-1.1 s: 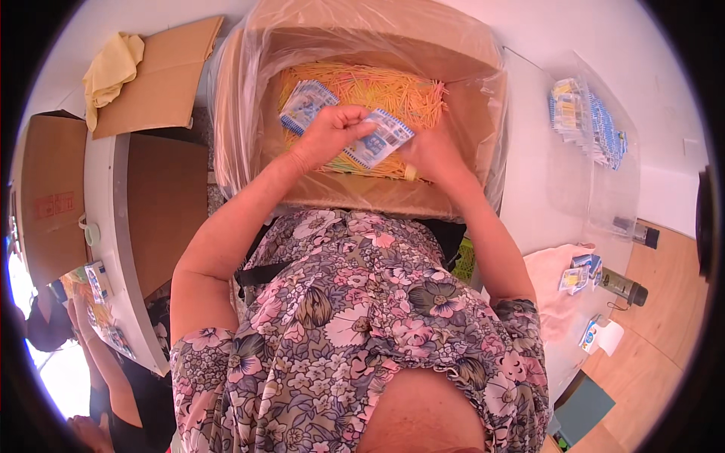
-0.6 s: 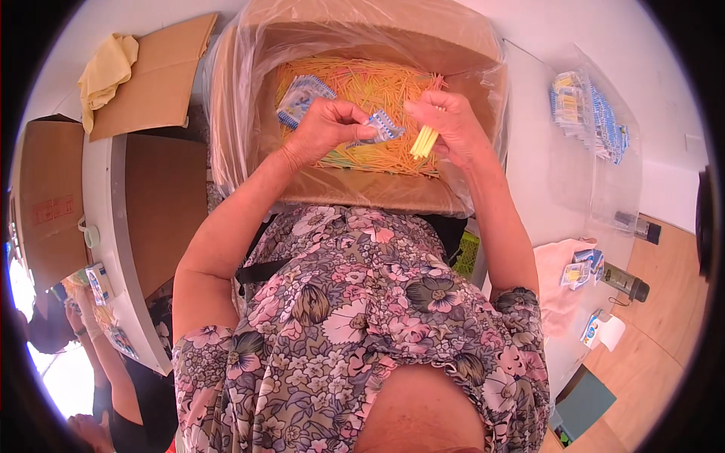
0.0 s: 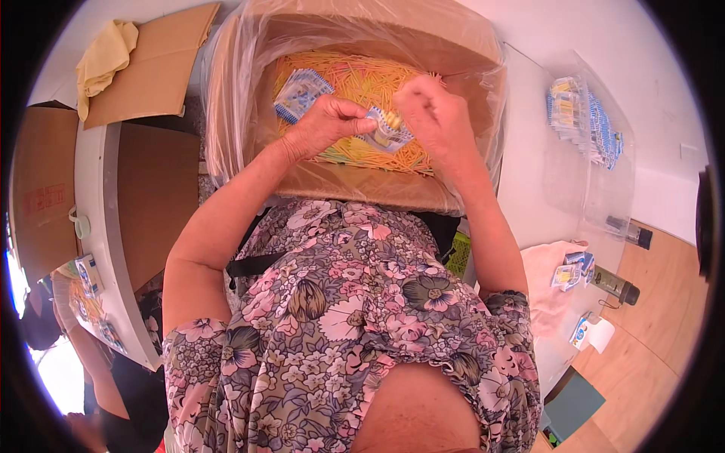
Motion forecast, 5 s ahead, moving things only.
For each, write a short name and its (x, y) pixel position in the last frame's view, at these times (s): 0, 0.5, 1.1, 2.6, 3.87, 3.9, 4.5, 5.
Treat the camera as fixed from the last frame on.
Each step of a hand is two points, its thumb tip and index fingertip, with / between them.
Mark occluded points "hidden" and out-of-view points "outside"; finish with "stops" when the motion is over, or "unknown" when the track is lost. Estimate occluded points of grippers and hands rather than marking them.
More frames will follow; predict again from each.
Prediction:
blue and white plastic packet: (387, 131) (548, 251) (562, 280) stops
bunch of yellow sticks: (393, 120) (542, 252) (554, 281) hidden (555, 282) stops
blue and white plastic packet: (304, 95) (323, 97) (291, 95) (335, 124) (384, 161) (386, 158) (376, 158) (384, 148)
bunch of yellow sticks: hidden hidden hidden hidden (384, 116) (385, 115) (374, 109) (373, 106)
left hand: (374, 126)/(377, 125) (328, 95)/(318, 83) (279, 81)/(273, 70) (343, 118)/(336, 124) (380, 153)/(379, 152) (380, 152)/(381, 152) (383, 146)/(387, 147) (384, 140)/(383, 143)
right hand: (396, 105)/(404, 105) (556, 243)/(565, 221) (574, 281)/(588, 280) (380, 127)/(383, 129) (381, 117)/(391, 124) (382, 118)/(389, 125) (376, 121)/(386, 127) (414, 98)/(403, 113)

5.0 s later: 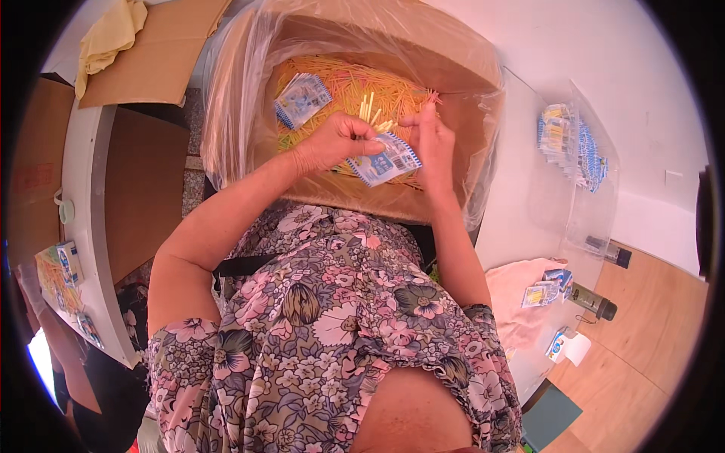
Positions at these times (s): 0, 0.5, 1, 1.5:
blue and white plastic packet: (384, 160) (387, 172) (381, 183) (362, 148)
bunch of yellow sticks: (373, 117) (377, 124) (375, 124) (361, 97)
left hand: (380, 152)/(379, 154) (383, 164)/(383, 167) (385, 178)/(380, 179) (377, 136)/(377, 139)
right hand: (415, 113)/(402, 126) (393, 117)/(395, 126) (373, 124)/(373, 120) (385, 69)/(368, 72)

